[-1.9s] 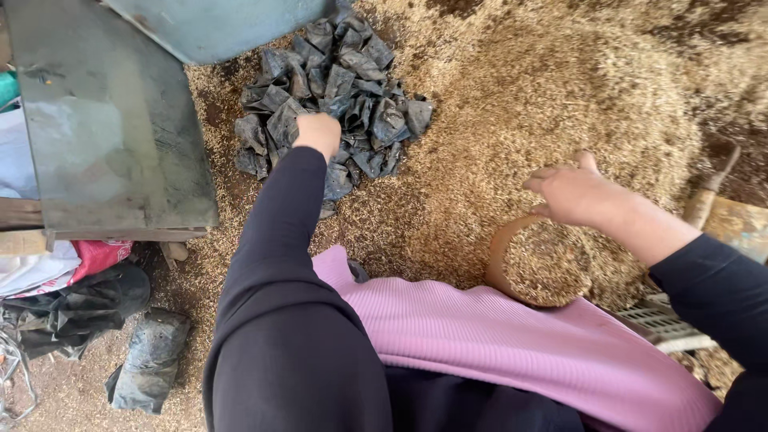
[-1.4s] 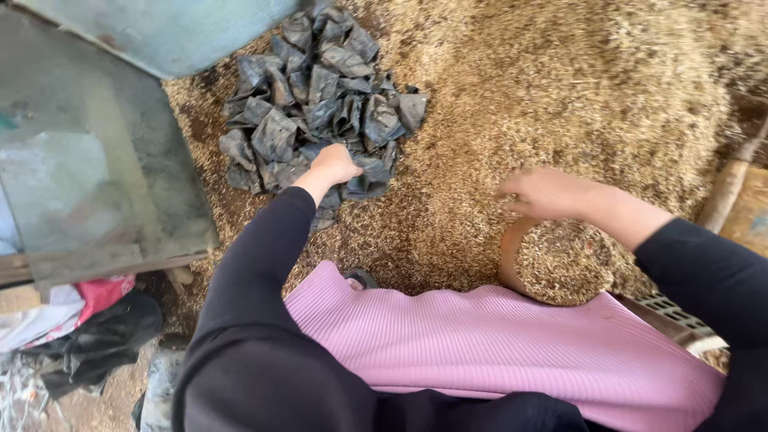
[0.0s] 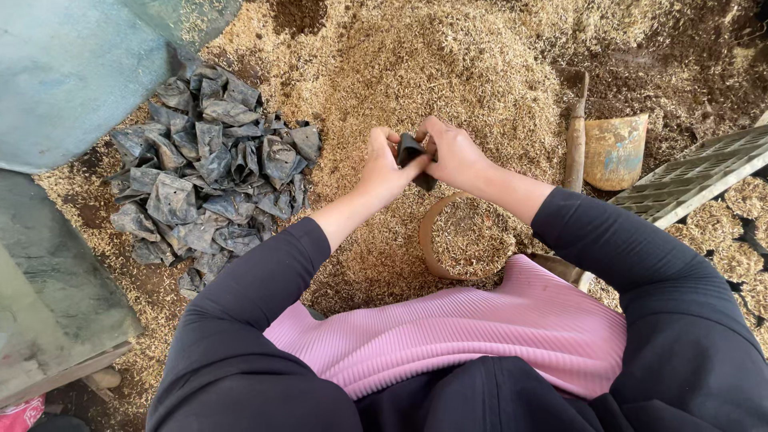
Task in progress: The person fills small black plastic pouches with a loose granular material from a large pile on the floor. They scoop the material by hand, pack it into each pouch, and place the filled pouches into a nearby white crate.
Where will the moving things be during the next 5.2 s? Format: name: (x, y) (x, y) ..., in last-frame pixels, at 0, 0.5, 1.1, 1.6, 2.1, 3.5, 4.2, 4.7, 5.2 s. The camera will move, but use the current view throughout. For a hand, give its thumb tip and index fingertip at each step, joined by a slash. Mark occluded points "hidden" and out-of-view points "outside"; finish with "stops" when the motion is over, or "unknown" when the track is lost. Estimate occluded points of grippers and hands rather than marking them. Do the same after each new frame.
small black plastic pouch: (414, 157) (408, 176) (439, 206) (463, 223) (464, 224) (455, 220) (466, 224) (457, 223) (457, 225)
left hand: (416, 162)/(395, 143) (387, 170)/(384, 165) (419, 192)/(417, 184) (448, 205)/(441, 201) (445, 211)/(437, 209) (440, 229)/(449, 206) (451, 220)/(455, 213) (440, 222)/(448, 212) (441, 224)/(449, 209)
right hand: (430, 165)/(426, 140) (419, 137)/(417, 131) (440, 179)/(432, 161) (466, 211)/(460, 171) (485, 214)/(470, 215) (481, 237)/(458, 222) (467, 185)/(468, 166) (483, 225)/(463, 195) (488, 228)/(461, 223)

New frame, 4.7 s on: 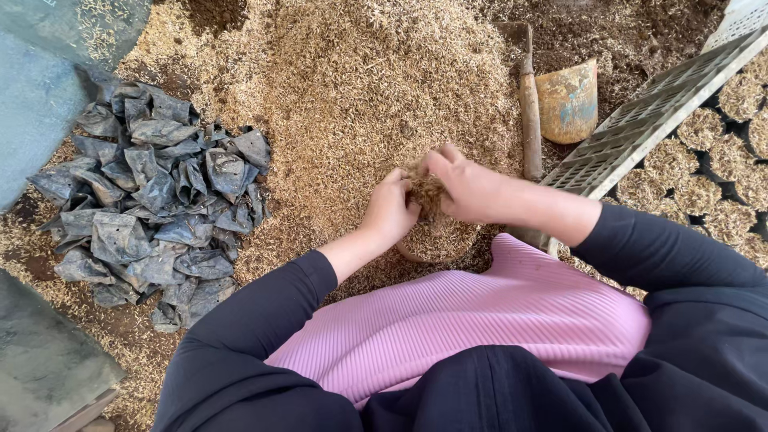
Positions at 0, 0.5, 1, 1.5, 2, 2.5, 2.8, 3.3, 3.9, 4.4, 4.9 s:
left hand: (409, 206)/(416, 194) (410, 208)/(415, 191) (428, 237)/(437, 224) (421, 235)/(436, 226) (407, 231)/(416, 222) (411, 232)/(423, 221) (406, 230)/(419, 218) (408, 228)/(417, 218) (413, 234)/(423, 222) (418, 229)/(423, 225) (423, 218)/(419, 212)
right hand: (451, 202)/(426, 175) (457, 204)/(430, 203) (408, 165)/(423, 154) (438, 175)/(425, 165) (440, 217)/(423, 208) (442, 151)/(429, 147) (411, 169)/(416, 155) (439, 202)/(420, 187) (448, 211)/(436, 192) (440, 214)/(425, 207) (434, 158)/(422, 158)

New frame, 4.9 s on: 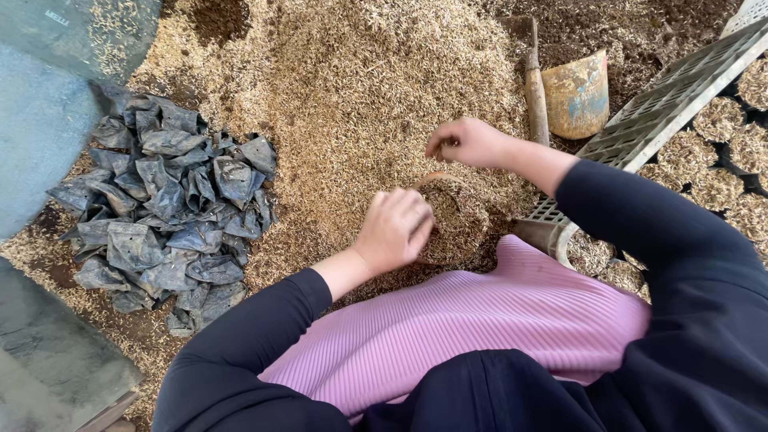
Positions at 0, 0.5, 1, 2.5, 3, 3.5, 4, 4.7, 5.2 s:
small black plastic pouch: (438, 210) (428, 204) (424, 204) (429, 204) (432, 203) (438, 204) (428, 196) stops
left hand: (428, 220)/(424, 214) (417, 196)/(412, 196) (415, 213)/(413, 221) (412, 211)/(402, 214) (417, 234)/(433, 220) (437, 226)/(441, 221) (435, 228)/(436, 223) (424, 191)/(421, 187) (420, 226)/(425, 218)
right hand: (438, 159)/(426, 160) (428, 170)/(417, 159) (449, 226)/(428, 211) (458, 176)/(446, 177) (437, 170)/(429, 164) (451, 202)/(434, 190) (453, 214)/(439, 209) (456, 208)/(433, 201) (456, 228)/(439, 218)

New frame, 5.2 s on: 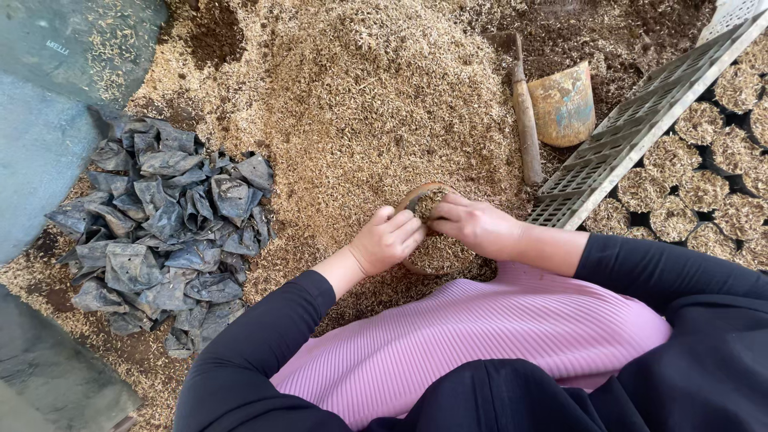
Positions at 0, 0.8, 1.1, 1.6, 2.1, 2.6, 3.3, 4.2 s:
small black plastic pouch: (428, 208) (431, 207) (434, 211) (438, 214) (429, 210) (425, 208) (416, 209) (408, 215)
left hand: (417, 237)/(422, 229) (421, 237)/(422, 234) (419, 238)/(427, 223) (417, 236)/(431, 222) (419, 240)/(423, 231) (415, 239)/(422, 228) (403, 237)/(410, 226) (397, 206)/(395, 192)
right hand: (453, 238)/(436, 228) (455, 234)/(440, 227) (461, 200)/(450, 194) (464, 204)/(462, 194) (453, 240)/(434, 231) (443, 226)/(426, 213) (435, 221)/(423, 217) (408, 204)/(400, 186)

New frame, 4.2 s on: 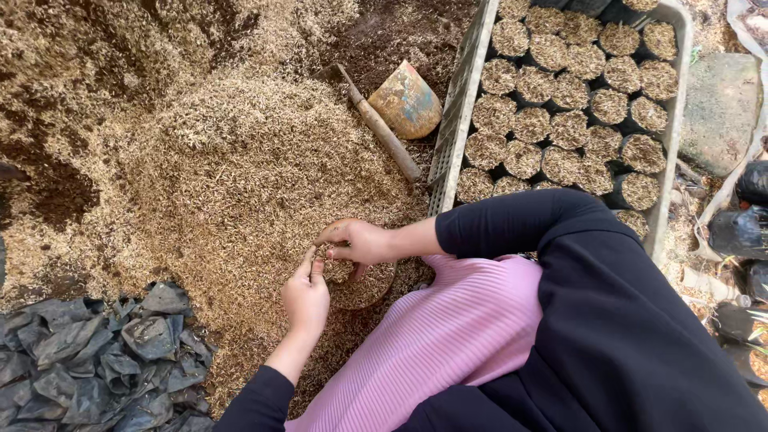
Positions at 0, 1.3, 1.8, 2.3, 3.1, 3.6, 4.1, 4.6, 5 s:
small black plastic pouch: (335, 263) hidden hidden (674, 5) hidden hidden hidden hidden hidden
small black plastic pouch: hidden hidden hidden hidden hidden hidden outside (225, 254) (225, 243)
left hand: (320, 260)/(314, 248) (316, 246)/(323, 237) (314, 255)/(322, 246) (300, 267)/(307, 265) (147, 423)/(129, 418) outside outside (218, 276)/(205, 253) (233, 257)/(221, 241)

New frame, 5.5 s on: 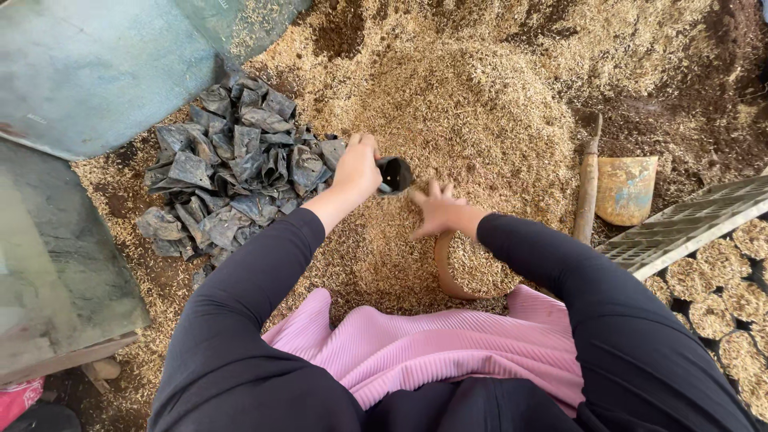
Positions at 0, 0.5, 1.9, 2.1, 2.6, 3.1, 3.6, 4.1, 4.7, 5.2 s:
small black plastic pouch: (392, 175) (436, 203) (409, 184) (396, 164) (424, 188) (468, 241) (462, 243) (458, 248) (467, 248) (470, 246)
left hand: (369, 169)/(372, 157) (419, 199)/(418, 191) (393, 200)/(396, 199) (383, 179)/(385, 175) (400, 197)/(414, 174) (456, 233)/(466, 227) (452, 234)/(464, 217) (448, 248)/(459, 228) (448, 236)/(464, 230) (454, 239)/(464, 226)
right hand: (412, 239)/(408, 192) (464, 172)/(459, 168) (452, 241)/(443, 244) (415, 293)/(399, 296) (425, 219)/(420, 217) (472, 185)/(493, 157) (469, 200)/(467, 190) (474, 257)/(464, 246) (444, 206)/(454, 174) (472, 213)/(468, 188)

